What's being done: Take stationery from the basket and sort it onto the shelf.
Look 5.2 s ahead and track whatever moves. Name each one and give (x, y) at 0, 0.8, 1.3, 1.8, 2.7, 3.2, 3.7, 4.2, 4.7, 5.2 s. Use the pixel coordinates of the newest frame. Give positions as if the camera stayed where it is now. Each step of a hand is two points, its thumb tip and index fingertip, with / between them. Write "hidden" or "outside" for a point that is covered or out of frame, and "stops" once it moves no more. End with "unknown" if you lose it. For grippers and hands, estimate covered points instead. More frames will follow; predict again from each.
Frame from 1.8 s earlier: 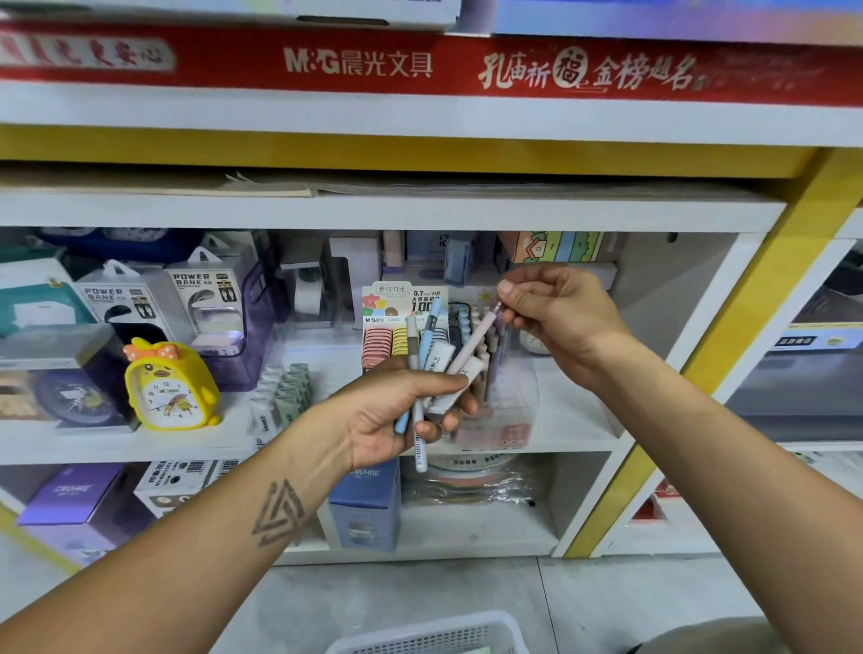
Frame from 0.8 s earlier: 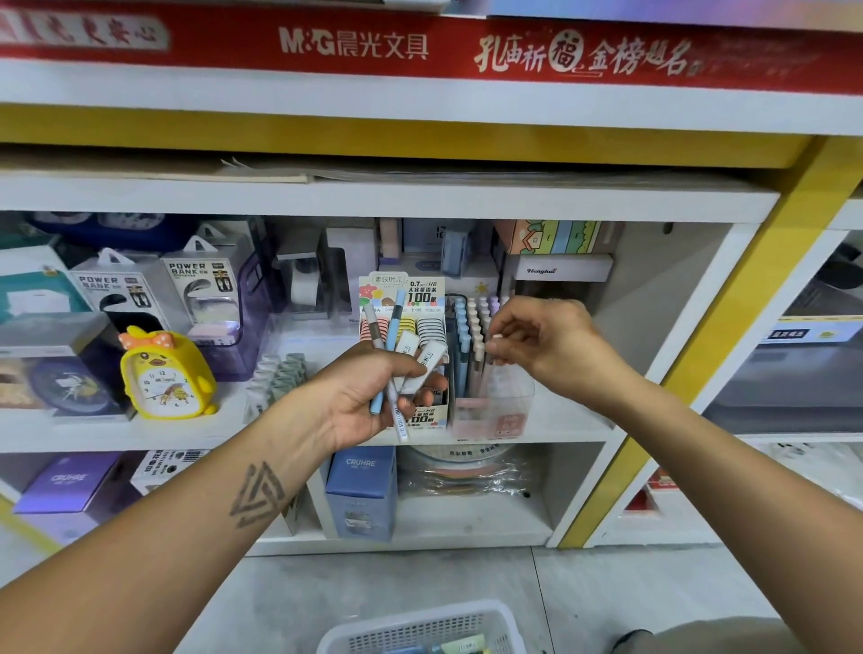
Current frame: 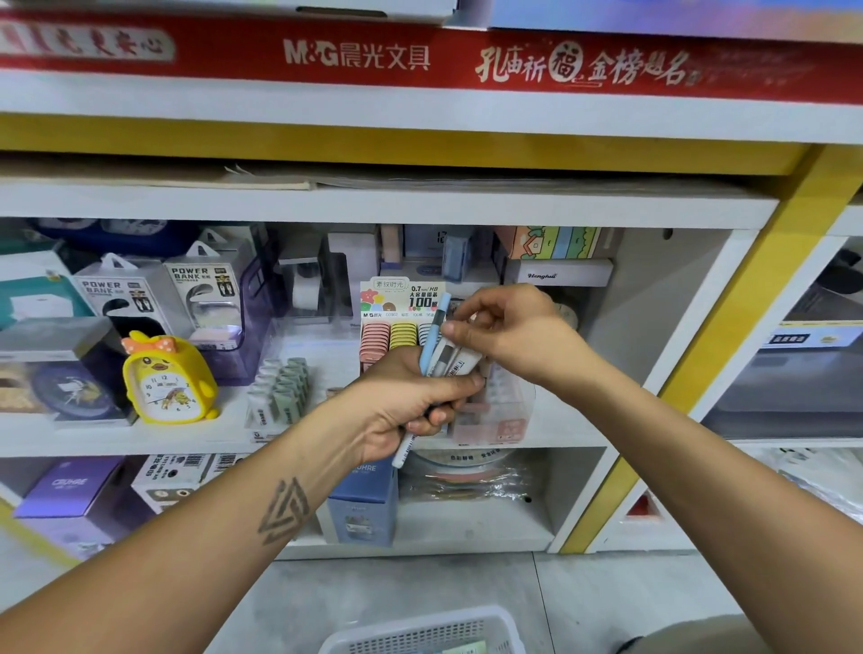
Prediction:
grey pen: (423, 399) (513, 347) (497, 363) (496, 368) hidden hidden hidden hidden hidden hidden
light blue pen: (429, 348) (404, 350) (404, 352) (409, 355) (417, 347) (354, 332) (316, 316) (232, 322) (207, 332) (166, 350)
white eraser: (462, 367) (431, 363) (433, 364) (437, 368) (450, 355) (416, 331) (379, 367) (355, 361) (321, 357) (272, 335)
white eraser: (442, 360) (416, 354) (416, 355) (421, 359) (430, 349) (366, 339) (311, 335) (249, 332) (226, 346) (189, 358)
left hand: (484, 388)/(474, 391) (450, 376)/(443, 370) (442, 373)/(445, 369) (443, 374)/(449, 371) (452, 351)/(468, 352) (392, 341)/(400, 341) (354, 350)/(352, 333) (262, 308)/(289, 322) (228, 326)/(235, 333) (191, 349)/(207, 352)
right hand: (441, 328)/(455, 328) (533, 292)/(532, 290) (503, 333)/(508, 330) (502, 340)/(507, 343) (459, 332)/(461, 329) (435, 323)/(433, 310) (368, 373)/(369, 349) (360, 339)/(355, 336) (339, 333)/(334, 325) (291, 320)/(284, 313)

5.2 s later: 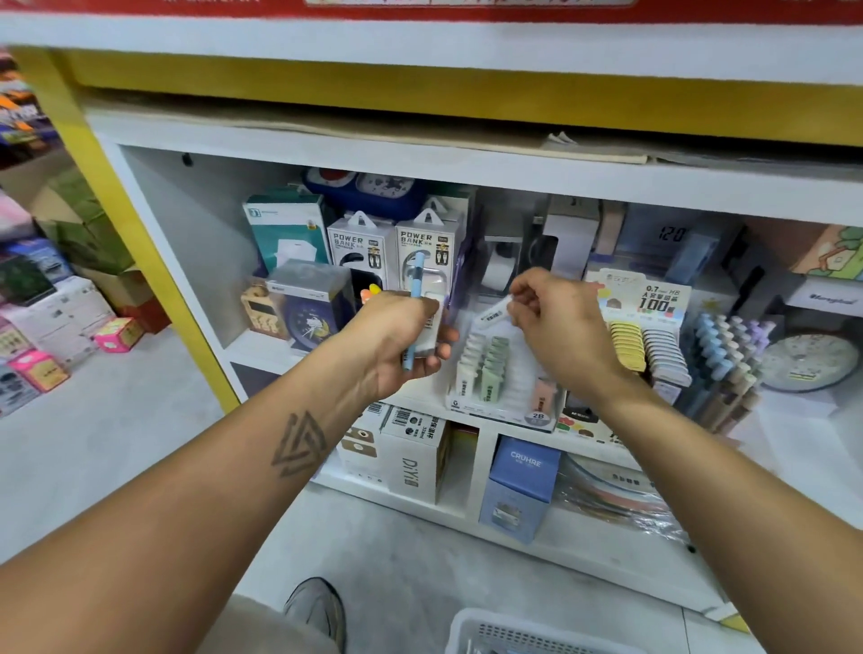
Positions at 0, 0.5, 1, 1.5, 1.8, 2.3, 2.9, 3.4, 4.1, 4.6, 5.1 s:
light blue pen: (413, 310) (413, 308) (417, 311) (415, 311) (415, 310) (428, 310) (434, 302) (481, 355) (478, 367) (499, 322) (686, 348)
white eraser: (430, 321) (429, 320) (436, 323) (433, 322) (433, 323) (453, 312) (479, 308) (486, 314) hidden hidden hidden
left hand: (432, 313)/(447, 319) (430, 309)/(447, 316) (433, 315)/(449, 318) (431, 316)/(447, 318) (433, 316)/(447, 318) (451, 325)/(466, 310) (455, 306)/(465, 308) (443, 371)/(469, 357) (440, 382)/(466, 365) (470, 339)/(491, 339) (638, 388)/(645, 350)
right hand: (517, 301)/(511, 292) (492, 321)/(485, 322) (489, 323)/(478, 325) (497, 319)/(482, 318) (487, 327)/(474, 324) (468, 286)/(455, 291) (487, 315)/(485, 308) (498, 303)/(494, 292) (494, 325)/(486, 321) (523, 269)/(506, 288) (758, 282)/(759, 276)

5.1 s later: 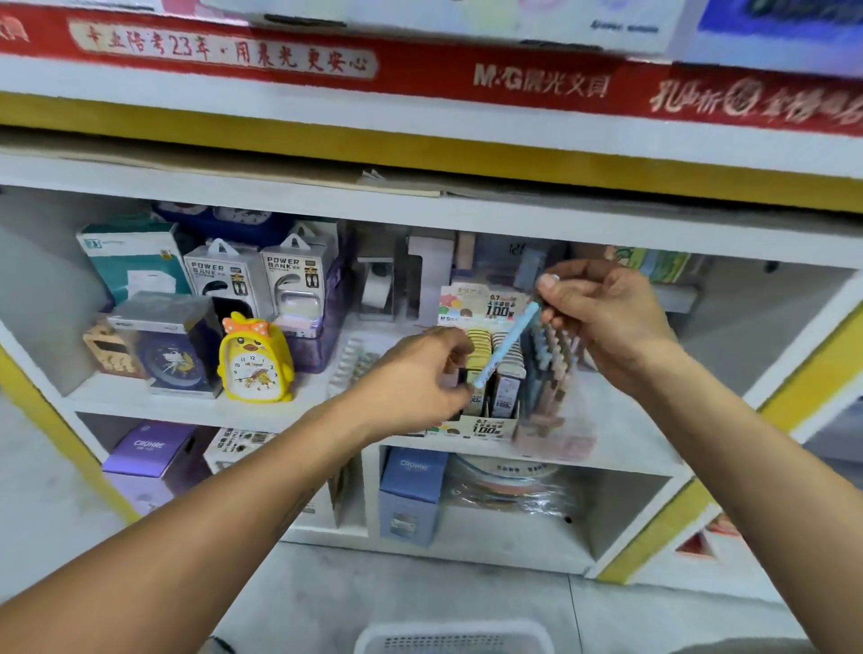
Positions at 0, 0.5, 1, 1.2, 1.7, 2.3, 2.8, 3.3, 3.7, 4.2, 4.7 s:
light blue pen: (506, 345) (553, 376) (572, 366) (558, 382) (547, 392) hidden hidden hidden hidden hidden hidden
left hand: (472, 384)/(478, 350) (486, 408)/(521, 358) (484, 404)/(520, 355) (485, 404)/(520, 355) (485, 404)/(519, 357) (469, 424)/(490, 408) outside outside outside outside outside
right hand: (545, 287)/(549, 282) (566, 332)/(574, 330) (599, 312)/(601, 309) (560, 352)/(567, 348) (547, 366)/(554, 364) (563, 388)/(539, 379) outside outside outside outside outside

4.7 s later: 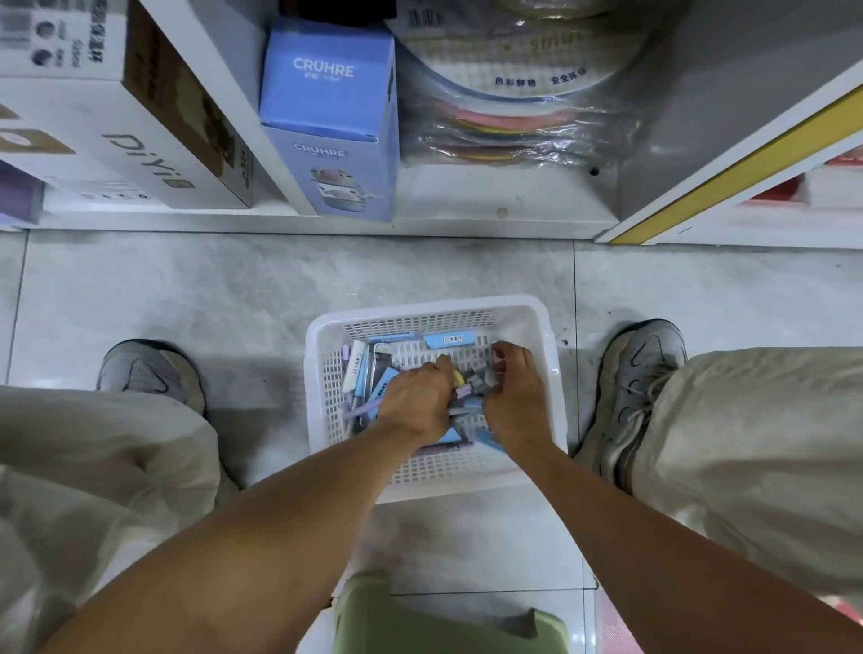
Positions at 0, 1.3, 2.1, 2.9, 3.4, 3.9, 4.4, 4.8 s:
bunch of grey and purple pens: (465, 388) (378, 404) hidden hidden hidden hidden hidden hidden
left hand: (438, 407)/(441, 379) (474, 406)/(495, 352) unknown
right hand: (501, 393)/(495, 349) (607, 175)/(595, 159) unknown

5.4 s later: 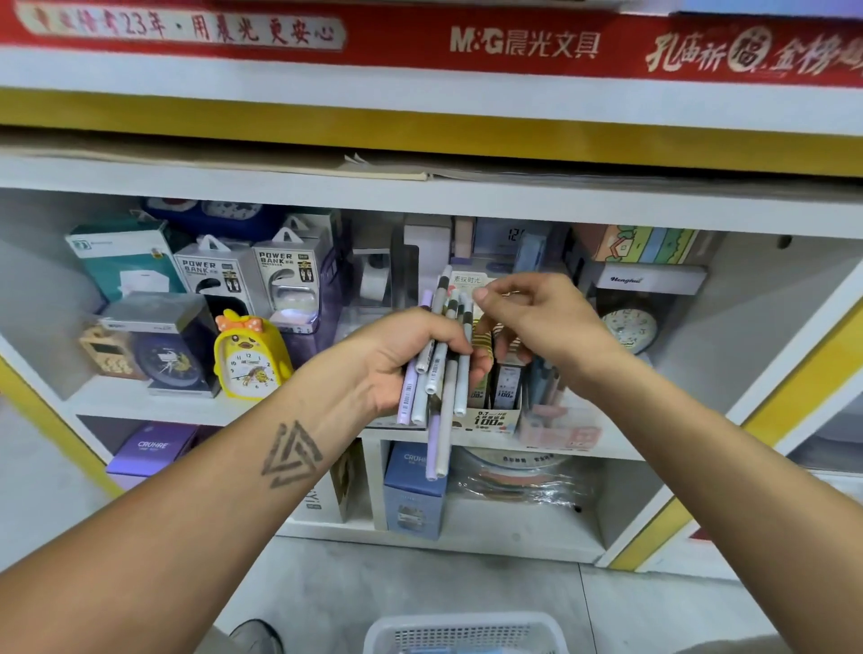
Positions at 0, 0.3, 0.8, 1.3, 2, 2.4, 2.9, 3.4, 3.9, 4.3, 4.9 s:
bunch of grey and purple pens: (434, 367) (461, 365) (488, 375) (498, 375) (497, 379) (506, 378) (490, 382) (505, 383) stops
grey pen: (464, 361) (507, 355) (610, 344) (591, 347) (582, 349) hidden hidden hidden hidden hidden hidden
grey pen: hidden hidden hidden hidden (528, 362) (540, 367) (605, 338) (596, 354) (586, 360) stops
grey pen: hidden hidden hidden hidden hidden (520, 442) (517, 436) (535, 433) stops
left hand: (467, 360)/(479, 350) (494, 366)/(517, 357) (520, 369)/(522, 354) (526, 376)/(531, 360) (528, 379)/(545, 364) (541, 386)/(576, 380) (520, 381)/(531, 366) (533, 379)/(547, 367) (530, 376)/(545, 362) stops
right hand: (474, 294)/(479, 301) (530, 303)/(531, 299) (626, 300)/(633, 290) (608, 323)/(610, 324) (594, 316)/(578, 299) (545, 322)/(546, 311) (622, 294)/(617, 275) (613, 324)/(610, 307) (590, 337)/(587, 325) (596, 329)/(594, 319) (598, 337)/(599, 330)

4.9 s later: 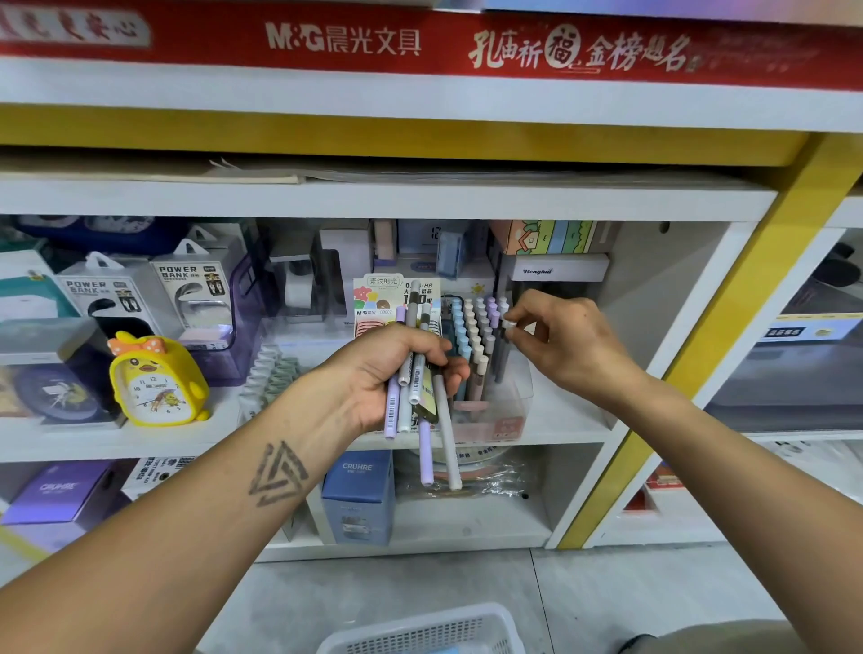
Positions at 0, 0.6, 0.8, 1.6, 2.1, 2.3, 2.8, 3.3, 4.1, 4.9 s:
bunch of grey and purple pens: (413, 380) (400, 366) (388, 359) (403, 379) (411, 383) (407, 383) (419, 386) (403, 386) (414, 395) (405, 405)
grey pen: (445, 426) (442, 399) (438, 392) (514, 327) (491, 370) (487, 371) hidden hidden hidden hidden
grey pen: hidden hidden hidden hidden (426, 372) (423, 374) (440, 382) (519, 328) (504, 359) hidden
grey pen: hidden hidden hidden hidden hidden hidden (426, 350) (407, 348) (422, 351) (504, 339)
left hand: (441, 372)/(454, 356) (422, 347)/(431, 332) (413, 338)/(418, 325) (444, 351)/(440, 348) (452, 359)/(450, 358) (451, 357)/(450, 356) (481, 363)/(487, 360) (455, 353)/(453, 352) (471, 369)/(470, 367) (463, 343)/(459, 375)
right hand: (509, 329)/(510, 322) (452, 336)/(468, 327) (420, 375)/(440, 344) (518, 309)/(520, 285) (493, 345)/(501, 331) (486, 355)/(495, 348) (469, 315)/(466, 313) (525, 287)/(536, 272) (516, 336)/(516, 343) (513, 277)/(511, 274)

